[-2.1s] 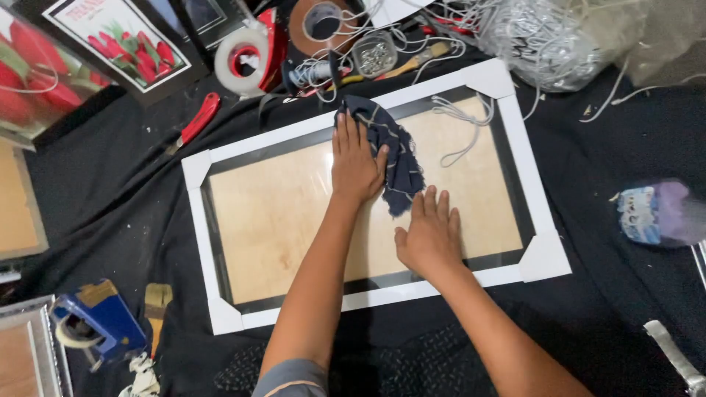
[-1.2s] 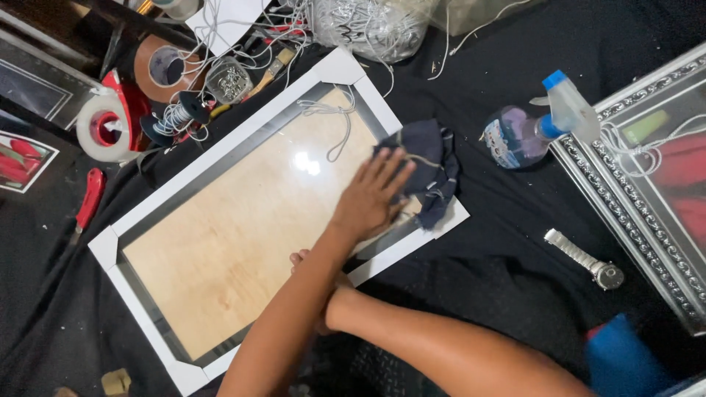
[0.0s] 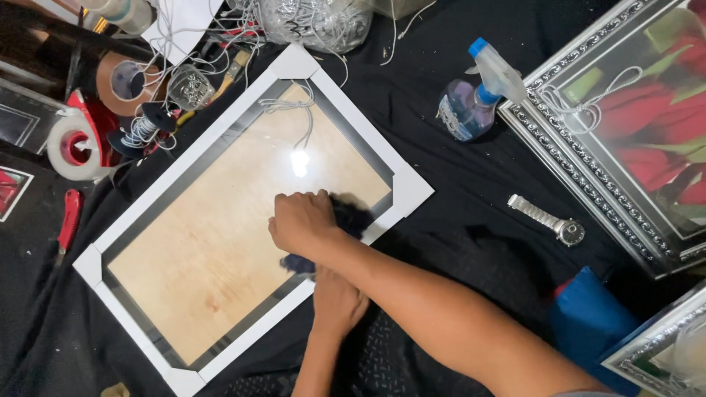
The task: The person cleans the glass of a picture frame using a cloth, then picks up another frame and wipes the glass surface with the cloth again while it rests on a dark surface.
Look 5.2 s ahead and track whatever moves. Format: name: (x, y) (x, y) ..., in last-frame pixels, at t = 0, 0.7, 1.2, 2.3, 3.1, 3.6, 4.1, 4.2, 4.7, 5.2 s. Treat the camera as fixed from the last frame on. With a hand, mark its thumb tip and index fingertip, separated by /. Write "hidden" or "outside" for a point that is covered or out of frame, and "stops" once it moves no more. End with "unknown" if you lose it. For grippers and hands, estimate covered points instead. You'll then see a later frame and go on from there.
dark blue checked cloth: (336, 226) (218, 316) (370, 185) (244, 307) (168, 341) (160, 334) (180, 192) (136, 247) (300, 112) (303, 300)
left hand: (347, 279)/(318, 254) (235, 321)/(205, 331) (370, 220)/(346, 188) outside/(69, 381) outside outside/(38, 396) (96, 338)/(102, 330) (113, 323)/(118, 312) (110, 313)/(120, 304) (190, 327)/(176, 313)
right hand: (274, 219)/(286, 220) (268, 212)/(280, 215) (266, 178)/(268, 163) (269, 351)/(250, 328) (201, 385)/(183, 373) (183, 376)/(168, 363) (176, 234)/(172, 208) (154, 298)/(137, 282) (296, 159)/(311, 124) (344, 310)/(349, 303)

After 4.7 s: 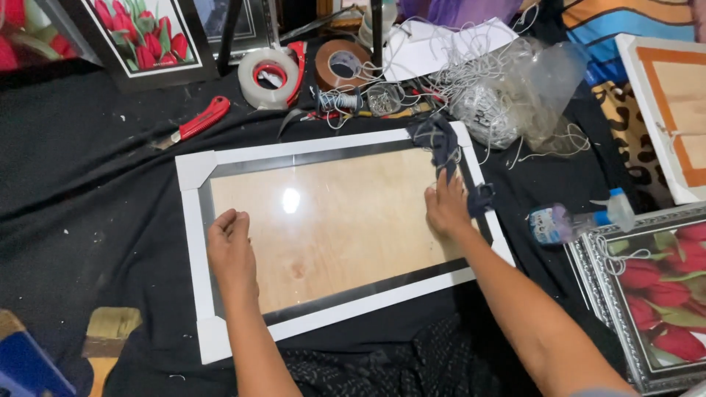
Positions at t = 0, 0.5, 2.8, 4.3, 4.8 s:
dark blue checked cloth: (450, 160) (447, 351) hidden hidden hidden
white picture frame with black inner border: (342, 232) (342, 232) (362, 213) outside outside
left hand: (245, 215)/(231, 214) (308, 270)/(278, 253) (96, 263)/(115, 281) outside outside
right hand: (428, 187)/(442, 172) (429, 324)/(427, 322) unknown

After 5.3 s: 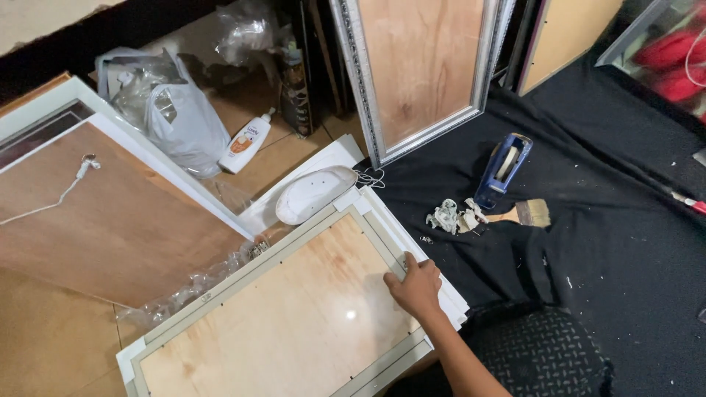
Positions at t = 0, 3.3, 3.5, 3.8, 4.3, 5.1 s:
ornate silver picture frame with plywood backing: (419, 61) hidden outside outside (678, 342) (684, 359)
right hand: (390, 276)/(407, 255) outside outside outside outside outside

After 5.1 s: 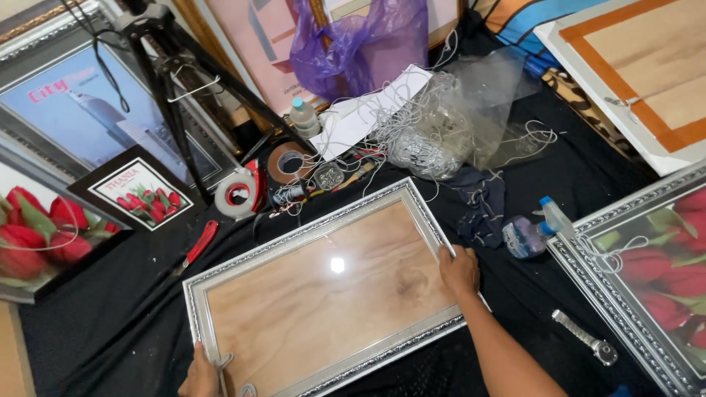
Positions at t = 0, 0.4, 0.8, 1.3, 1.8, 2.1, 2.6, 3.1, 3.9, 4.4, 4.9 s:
dark blue checked cloth: (479, 205) (479, 205) (479, 205) (424, 288) (404, 325) (398, 314) (401, 355) (403, 326) (389, 285) (418, 276) (268, 323)
left hand: (194, 341)/(200, 356) (212, 341)/(203, 357) (320, 375)/(288, 354) outside/(368, 371) outside/(373, 393) outside outside (331, 365)/(327, 351) outside outside outside
right hand: (444, 247)/(448, 251) (449, 246)/(453, 239) (465, 236)/(460, 221) (482, 343)/(462, 317) outside/(455, 373) outside/(442, 352) outside (418, 294)/(415, 290) (373, 346)/(372, 316) (350, 336)/(362, 315) outside

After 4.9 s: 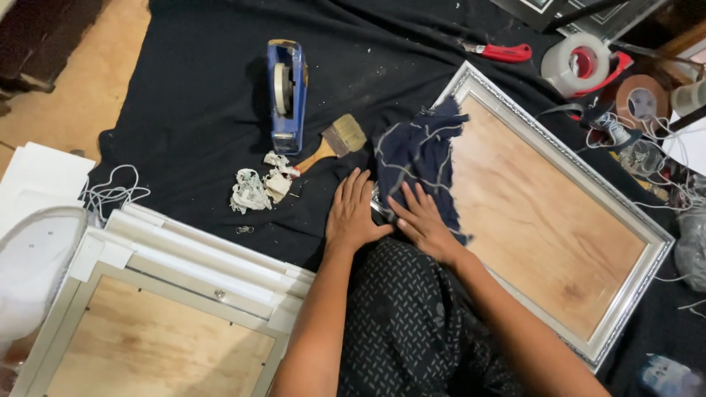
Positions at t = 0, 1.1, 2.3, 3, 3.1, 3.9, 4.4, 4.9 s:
dark blue checked cloth: (421, 165) (420, 192) (457, 168) (433, 174) (425, 195) (462, 130) (573, 220) (602, 279)
left hand: (391, 230)/(372, 185) (394, 227)/(374, 186) (406, 232)/(373, 185) (392, 219)/(375, 186) (393, 221)/(375, 195) (403, 233)/(388, 179) (386, 231)/(376, 174) (381, 228)/(378, 173)
right hand: (400, 224)/(390, 200) (422, 248)/(405, 230) (426, 137)/(427, 115) (388, 187)/(390, 164) (390, 203)/(380, 187) (469, 95)/(486, 77) (591, 195)/(608, 184) (616, 285)/(645, 280)

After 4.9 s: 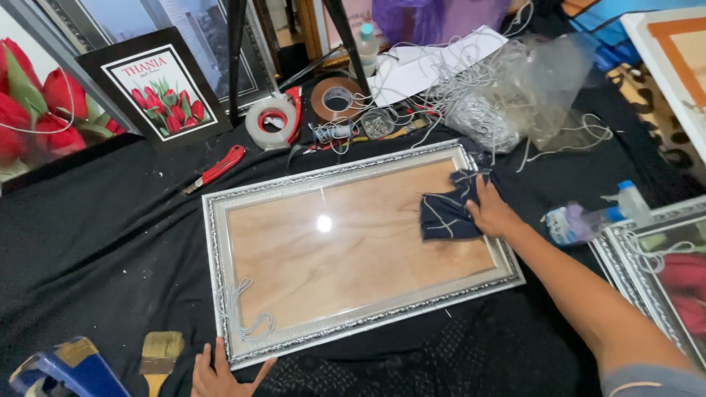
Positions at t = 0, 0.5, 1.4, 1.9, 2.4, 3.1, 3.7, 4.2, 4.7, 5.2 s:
dark blue checked cloth: (458, 204) (481, 267) (482, 282) (480, 267) (446, 265) (473, 205) (466, 190) (471, 262) (456, 263) (491, 260)
left hand: (271, 362)/(216, 337) (276, 345)/(225, 322) outside (461, 391)/(442, 374) (476, 314)/(468, 284) (494, 209)/(485, 183) (456, 222)/(469, 208) (466, 325)/(470, 300) (469, 309)/(478, 282) (465, 310)/(470, 287)
right hand: (466, 201)/(480, 175) (466, 295)/(468, 254) (482, 360)/(491, 329) (460, 299)/(486, 266) (443, 255)/(437, 239) (468, 210)/(465, 207) (505, 192)/(496, 201) (498, 202)/(473, 210) (475, 204)/(451, 216) (483, 199)/(458, 213)

